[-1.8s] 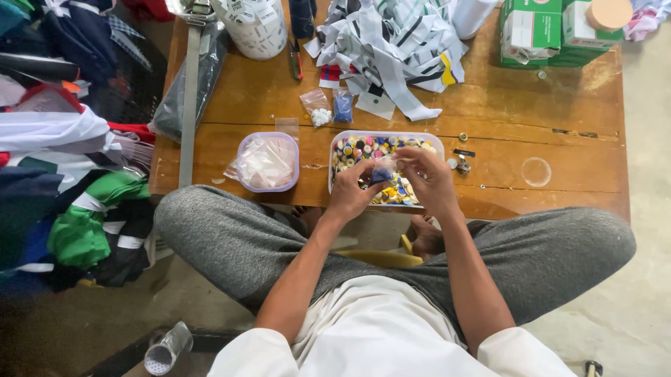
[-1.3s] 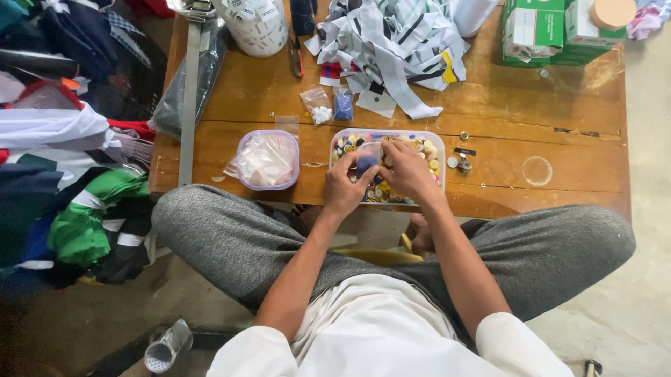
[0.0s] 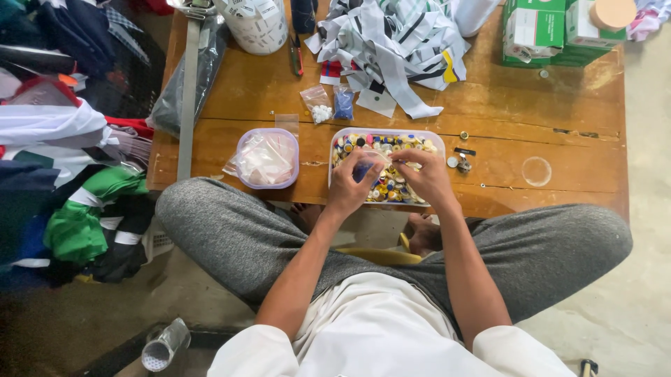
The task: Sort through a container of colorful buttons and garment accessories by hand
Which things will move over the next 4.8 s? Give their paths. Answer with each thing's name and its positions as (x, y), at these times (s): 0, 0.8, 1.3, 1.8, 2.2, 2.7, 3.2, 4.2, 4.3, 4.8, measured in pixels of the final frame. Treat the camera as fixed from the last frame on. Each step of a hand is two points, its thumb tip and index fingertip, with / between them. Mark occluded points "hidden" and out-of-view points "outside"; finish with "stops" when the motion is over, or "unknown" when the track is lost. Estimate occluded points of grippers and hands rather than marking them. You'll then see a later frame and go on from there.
small clear zip bag of dark blue buttons: (367, 167) (377, 175) (381, 170) (374, 166) (366, 157) (357, 153) (360, 152) (375, 166) (377, 165) (384, 169)
left hand: (387, 166)/(379, 162) (396, 176)/(393, 164) (398, 183)/(388, 170) (388, 181)/(376, 165) (379, 166)/(367, 155) (371, 154)/(362, 145) (376, 151)/(367, 146) (399, 169)/(393, 158) (398, 174)/(395, 163) (401, 171)/(395, 163)
right hand: (394, 166)/(389, 158) (394, 165)/(396, 157) (395, 163)/(395, 160) (415, 154)/(414, 140) (416, 151)/(415, 142) (385, 149)/(381, 140) (381, 153)/(382, 148) (401, 174)/(399, 167) (405, 168)/(402, 159) (411, 153)/(411, 142)

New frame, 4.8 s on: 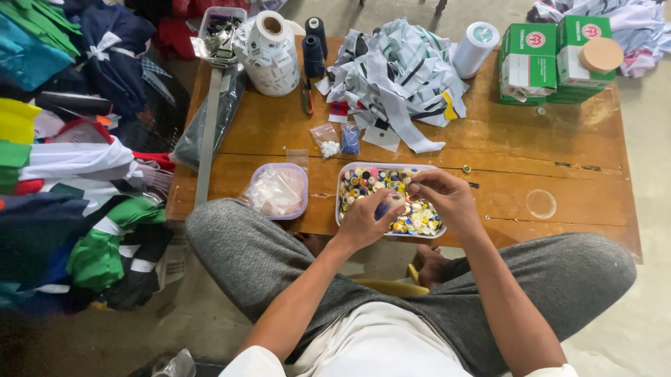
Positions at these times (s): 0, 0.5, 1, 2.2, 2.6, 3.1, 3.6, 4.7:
small clear zip bag of dark blue buttons: (387, 205) (386, 206) (386, 207) (392, 208) (389, 201) (386, 201) (383, 199) (372, 196)
left hand: (403, 207)/(397, 199) (402, 209)/(395, 199) (405, 211)/(396, 198) (407, 227)/(399, 206) (400, 215)/(390, 203) (401, 215)/(385, 205) (398, 211)/(388, 201) (388, 198)/(376, 183)
right hand: (413, 190)/(412, 179) (402, 194)/(403, 184) (401, 192)/(404, 183) (399, 202)/(394, 195) (407, 204)/(406, 187) (397, 212)/(399, 199) (405, 196)/(404, 182) (421, 171)/(409, 166)

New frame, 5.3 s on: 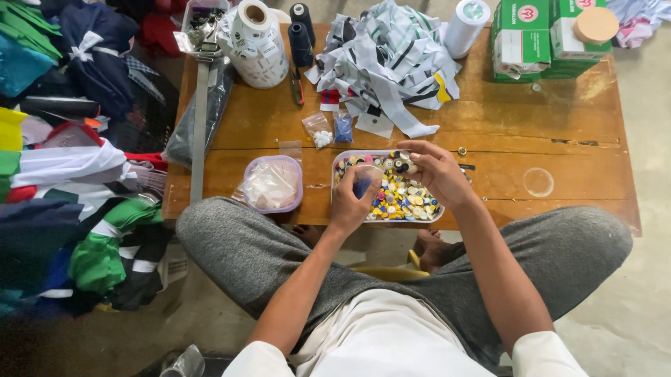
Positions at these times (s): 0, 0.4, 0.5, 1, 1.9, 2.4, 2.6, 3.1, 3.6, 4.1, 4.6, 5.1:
small clear zip bag of dark blue buttons: (364, 182) (363, 182) (363, 181) (357, 179) (354, 177) (352, 177) (351, 178) (355, 177) (357, 177) (363, 181) (368, 187) (379, 191)
left hand: (381, 181)/(371, 173) (380, 179)/(369, 173) (380, 178)/(370, 174) (375, 176)/(364, 170) (368, 173)/(359, 171) (365, 170)/(357, 169) (364, 171)/(357, 169) (367, 171)/(360, 170) (371, 172)/(361, 170) (380, 181)/(369, 174) (389, 188)/(378, 182) (396, 191)/(391, 182)
right hand: (413, 156)/(402, 144) (406, 166)/(400, 142) (408, 159)/(402, 142) (402, 171)/(394, 160) (376, 204)/(371, 198) (381, 194)/(374, 190) (392, 177)/(386, 169) (411, 172)/(407, 156) (404, 170)/(400, 159) (400, 189)/(392, 180) (402, 188)/(399, 184) (396, 178)/(397, 169)

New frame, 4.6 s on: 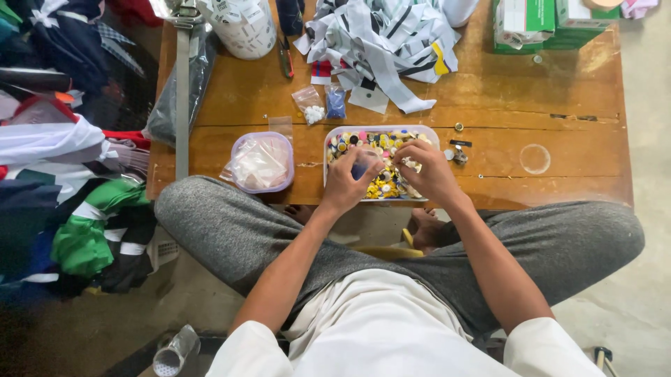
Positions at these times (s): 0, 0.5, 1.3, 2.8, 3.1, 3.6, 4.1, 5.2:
small clear zip bag of dark blue buttons: (363, 164) (373, 169) (354, 153) (360, 153) (359, 154) (359, 156) (359, 161) (372, 169)
left hand: (384, 165)/(373, 159) (391, 169)/(387, 159) (368, 159)/(357, 142) (368, 157)/(363, 149) (365, 157)/(361, 152) (367, 157)/(363, 154) (378, 159)/(365, 154) (388, 170)/(380, 166)
right hand: (398, 166)/(395, 161) (391, 155)/(393, 145) (370, 193)/(369, 180) (405, 141)/(400, 132) (407, 140)/(398, 132) (395, 163)/(386, 154) (395, 162)/(389, 158) (396, 152)/(392, 146)

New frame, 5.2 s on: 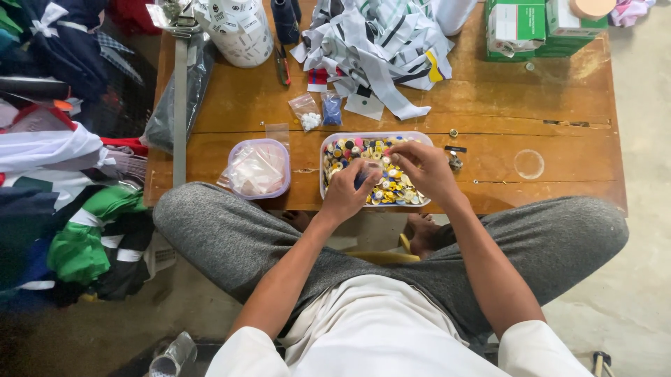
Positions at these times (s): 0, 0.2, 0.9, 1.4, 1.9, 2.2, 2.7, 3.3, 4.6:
small clear zip bag of dark blue buttons: (367, 174) (365, 172) (366, 166) (360, 163) (356, 165) (356, 165) (357, 164) (357, 169) (368, 176)
left hand: (383, 175)/(375, 171) (380, 171)/(375, 163) (379, 178)/(364, 153) (378, 173)/(363, 156) (370, 169)/(361, 150) (370, 168)/(361, 150) (370, 169)/(362, 151) (373, 166)/(368, 160) (384, 178)/(379, 169)
right hand: (390, 157)/(386, 151) (386, 180)/(381, 159) (392, 156)/(385, 145) (407, 149)/(396, 137) (392, 164)/(387, 148) (392, 164)/(387, 148) (398, 166)/(392, 146) (398, 154)/(398, 145) (390, 177)/(388, 152)

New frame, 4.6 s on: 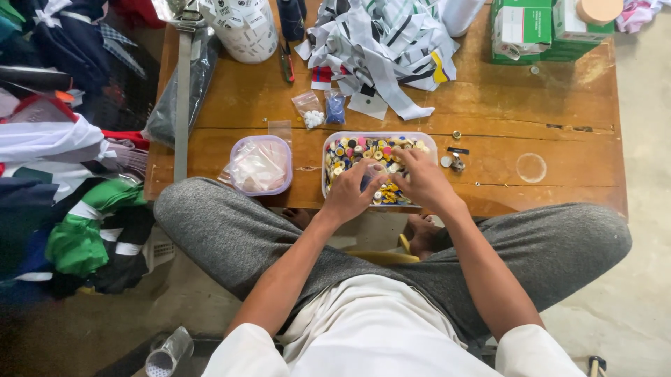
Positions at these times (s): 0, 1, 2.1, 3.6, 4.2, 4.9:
left hand: (388, 178)/(382, 169) (387, 176)/(380, 169) (385, 175)/(379, 167) (390, 192)/(380, 171) (394, 198)/(383, 178) (386, 186)/(382, 172)
right hand: (393, 177)/(392, 152) (404, 165)/(402, 152) (404, 153)/(398, 142) (385, 172)/(382, 166) stops

